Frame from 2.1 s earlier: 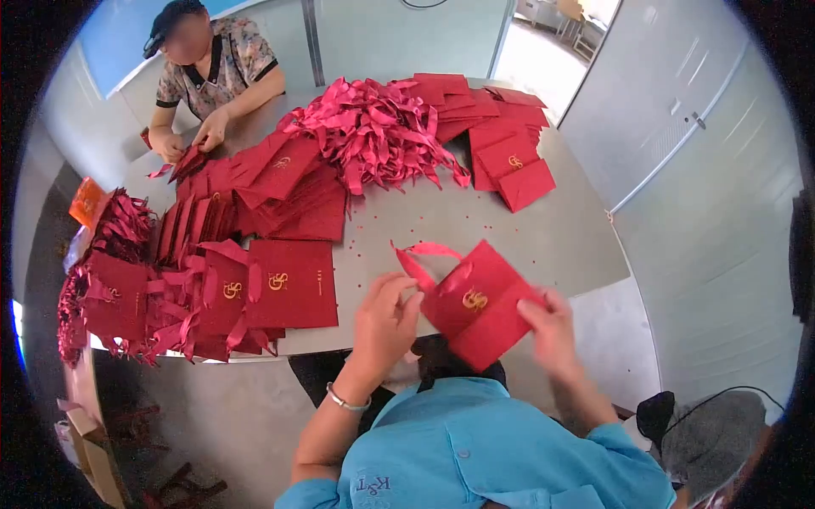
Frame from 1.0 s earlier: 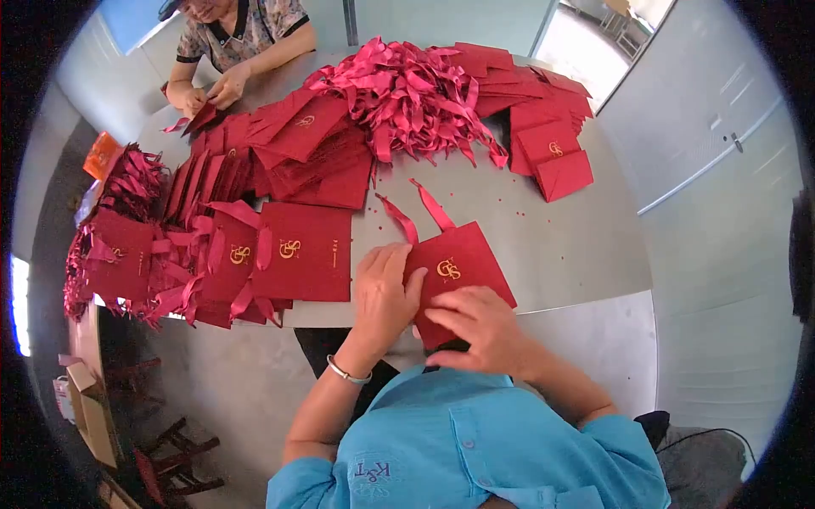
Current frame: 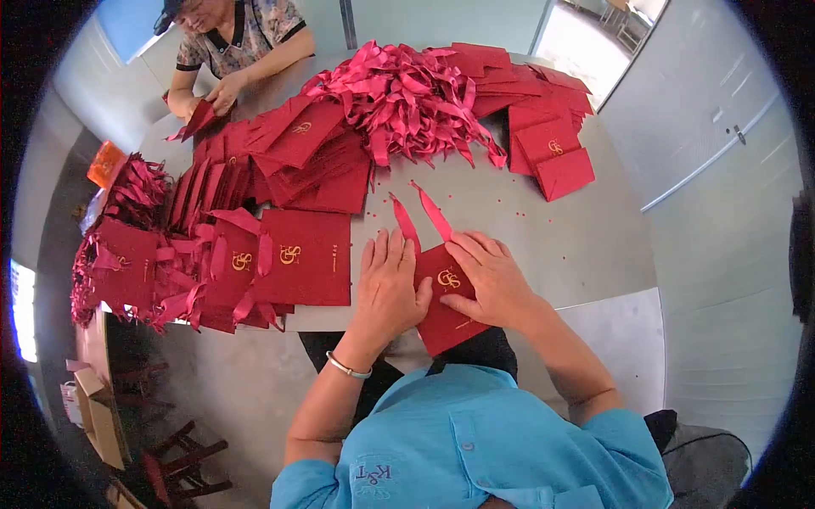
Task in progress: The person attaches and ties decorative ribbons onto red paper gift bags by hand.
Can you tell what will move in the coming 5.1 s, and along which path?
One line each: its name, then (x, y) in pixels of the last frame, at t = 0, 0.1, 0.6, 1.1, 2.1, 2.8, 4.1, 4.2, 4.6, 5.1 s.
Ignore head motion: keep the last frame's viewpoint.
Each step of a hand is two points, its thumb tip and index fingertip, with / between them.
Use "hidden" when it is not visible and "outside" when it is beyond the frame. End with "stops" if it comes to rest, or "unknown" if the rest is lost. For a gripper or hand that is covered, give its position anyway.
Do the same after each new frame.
red paper gift bag with gold logo: (455, 293) (454, 292) (454, 294) (453, 299) (447, 301) (449, 300) (455, 305) (455, 306) (455, 311) (454, 318)
pink satin ribbon: hidden hidden hidden hidden (403, 110) (452, 96) (558, 282) (558, 286) (542, 280) (552, 283)
left hand: (424, 279)/(408, 240) (424, 280)/(408, 240) (420, 282)/(408, 249) (421, 286)/(408, 255) (425, 260)/(425, 251) (426, 260)/(427, 255) (430, 261)/(432, 248) (429, 260)/(429, 243) (434, 265)/(438, 255) (438, 270)/(438, 250)
right hand: (450, 297)/(453, 244) (450, 297)/(453, 244) (448, 297)/(452, 243) (445, 302)/(447, 241) (405, 101)/(406, 86) (452, 73)/(450, 73) (486, 227)/(484, 228) (462, 254)/(465, 249) (449, 267)/(453, 257) (462, 265)/(466, 255)

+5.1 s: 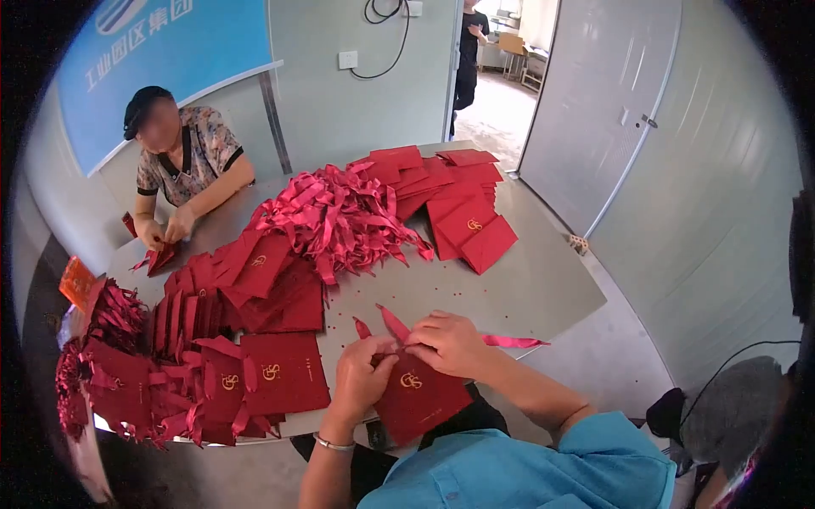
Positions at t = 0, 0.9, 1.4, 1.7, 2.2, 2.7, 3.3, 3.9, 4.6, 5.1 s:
red paper gift bag with gold logo: (419, 393) (398, 420) (387, 434) stops
pink satin ribbon: (492, 341) (478, 354) (460, 367) (458, 368) (452, 374) (448, 375) (450, 375) (451, 374) (450, 374) (415, 394)
left hand: (395, 359)/(391, 343) (374, 392)/(371, 385) (381, 404)/(381, 392) (378, 420)/(385, 407) (380, 426)/(385, 405) (380, 425)/(384, 405) (382, 423)/(387, 406) (382, 416)/(385, 402) (385, 420)/(386, 405) (394, 411)/(385, 409)
right hand: (413, 350)/(414, 342) (415, 375)/(412, 369) (399, 396)/(404, 390) (399, 400)/(404, 394) (388, 393)/(392, 391) (385, 394)/(394, 392) (388, 391)/(394, 388) (390, 389)/(397, 387) (389, 391)/(393, 385) (401, 399)/(398, 394)

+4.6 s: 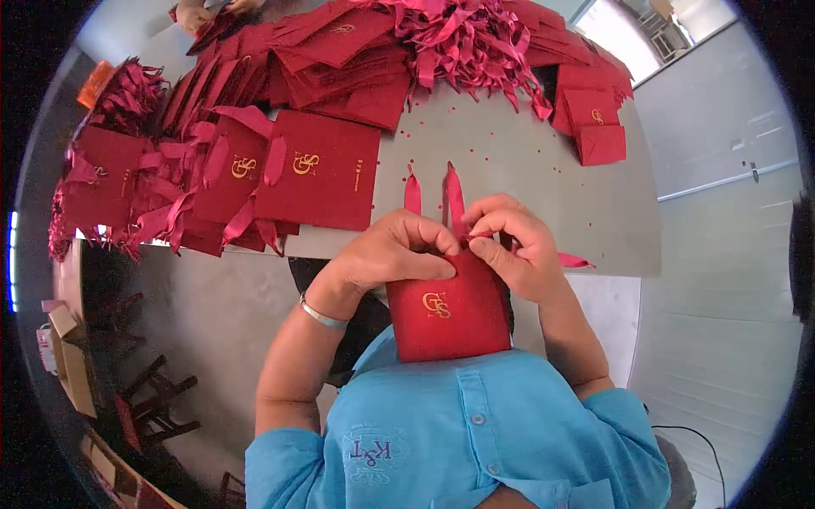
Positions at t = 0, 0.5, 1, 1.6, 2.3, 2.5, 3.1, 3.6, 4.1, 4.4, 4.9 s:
pink satin ribbon: (562, 260) (517, 265) (492, 270) (484, 273) (465, 262) (465, 267) (499, 278) (494, 282) (485, 276) (480, 272) (481, 270)
left hand: (444, 280)/(454, 261) (461, 273)/(451, 266) (450, 284)/(452, 264) (447, 279)/(456, 262) (451, 264)/(461, 255) (450, 264)/(461, 254) (474, 270)/(471, 255) (469, 272)/(465, 256) (460, 269)/(455, 258) stops
right hand: (473, 245)/(480, 238) (490, 263)/(495, 256) (484, 263)/(489, 263) (486, 268)/(492, 271) (476, 265)/(481, 265) (478, 267)/(489, 268) (482, 246)/(469, 243) (483, 261)/(453, 255) (464, 230)/(458, 215) (462, 171)/(466, 165) (457, 168)/(463, 165)

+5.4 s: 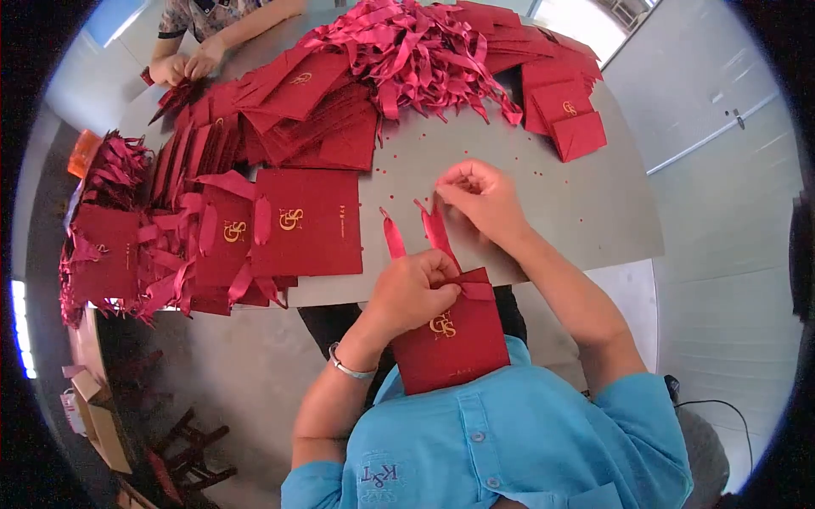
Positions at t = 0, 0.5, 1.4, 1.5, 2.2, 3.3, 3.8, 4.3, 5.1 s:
red paper gift bag with gold logo: (450, 335) (452, 334) (450, 332) (450, 332) (449, 333) (441, 332) (436, 331) (432, 337) (417, 347)
pink satin ribbon: (475, 290) (474, 286) (477, 282) (479, 281) (503, 282) (448, 267) (446, 271) (442, 276) (430, 284)
left hand: (449, 290)/(447, 281) (448, 284)/(452, 274) (453, 285)/(453, 278) (454, 286)/(454, 279) (450, 283)/(451, 277) (431, 283)/(436, 259) (381, 300)/(395, 280) (398, 321)/(410, 288) (387, 343)/(388, 309)
right hand: (441, 190)/(445, 184) (488, 298)/(487, 259) (487, 291)/(497, 278) (485, 285)/(505, 278) (546, 304)/(531, 283) (461, 274)/(458, 267) (460, 277)/(455, 275) (459, 279)/(453, 277) (440, 286)/(439, 282)

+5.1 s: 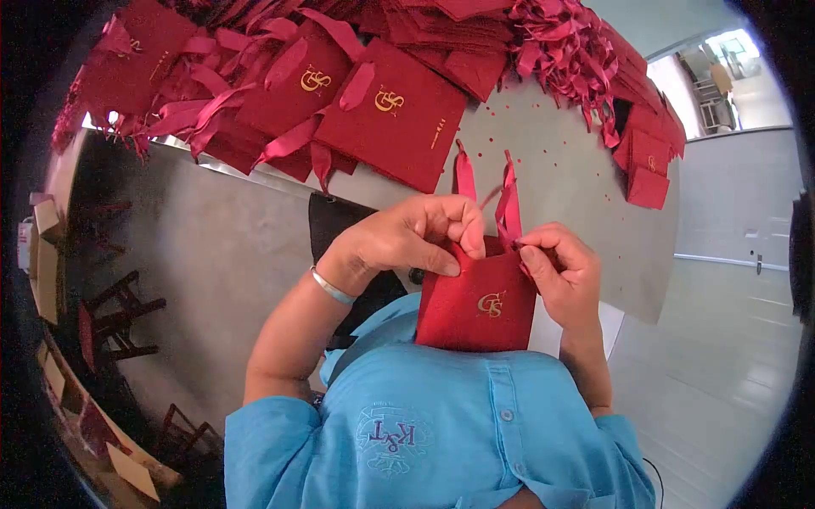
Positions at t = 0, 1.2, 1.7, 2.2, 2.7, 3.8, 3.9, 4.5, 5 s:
red paper gift bag with gold logo: (478, 299) (474, 289) (467, 293) (465, 293) (466, 293) (493, 297) (497, 297) (507, 296) (515, 301)
pink satin ribbon: (514, 242) (511, 234) (507, 273) (506, 286) (501, 229) (530, 278) (527, 291) (514, 303) (521, 313)
left hand: (453, 281)/(474, 246) (460, 266)/(464, 232) (449, 261)/(464, 227) (454, 258)/(467, 230) (461, 253)/(471, 231) (470, 250)/(478, 220) (468, 252)/(478, 225) (468, 250)/(478, 232) (481, 258)/(488, 236)
right hand: (525, 248)/(524, 244) (532, 239)/(535, 232) (491, 258)/(492, 256) (499, 263)/(498, 267) (499, 264)/(504, 273) (501, 234)/(481, 217) (495, 240)/(471, 226) (497, 242)/(476, 212) (509, 258)/(484, 235)

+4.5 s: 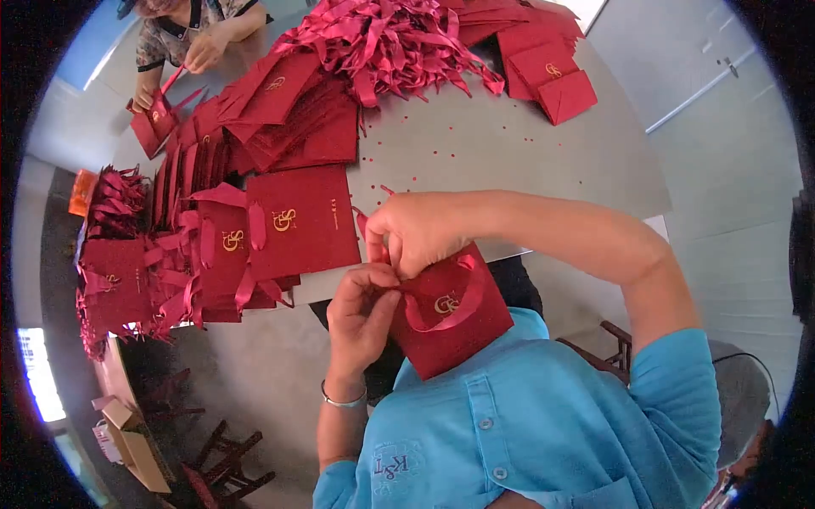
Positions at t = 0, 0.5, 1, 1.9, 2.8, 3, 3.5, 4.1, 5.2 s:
red paper gift bag with gold logo: (450, 310) (456, 312) (454, 313) (449, 302) (434, 303) (432, 304) (433, 298) stops
pink satin ribbon: (461, 312) (467, 319) (454, 298) (427, 263) (413, 270) (415, 264) stops
left hand: (395, 294)/(387, 280) (406, 296)/(393, 279) (403, 297)/(389, 280) (395, 282)/(384, 266) (393, 288)/(364, 274) stops
right hand: (411, 275)/(382, 261) (424, 283)/(396, 277) (390, 226)/(387, 214) (466, 243)/(465, 226) (443, 272)/(432, 255) (453, 264)/(448, 245) (446, 250)/(447, 242) stops

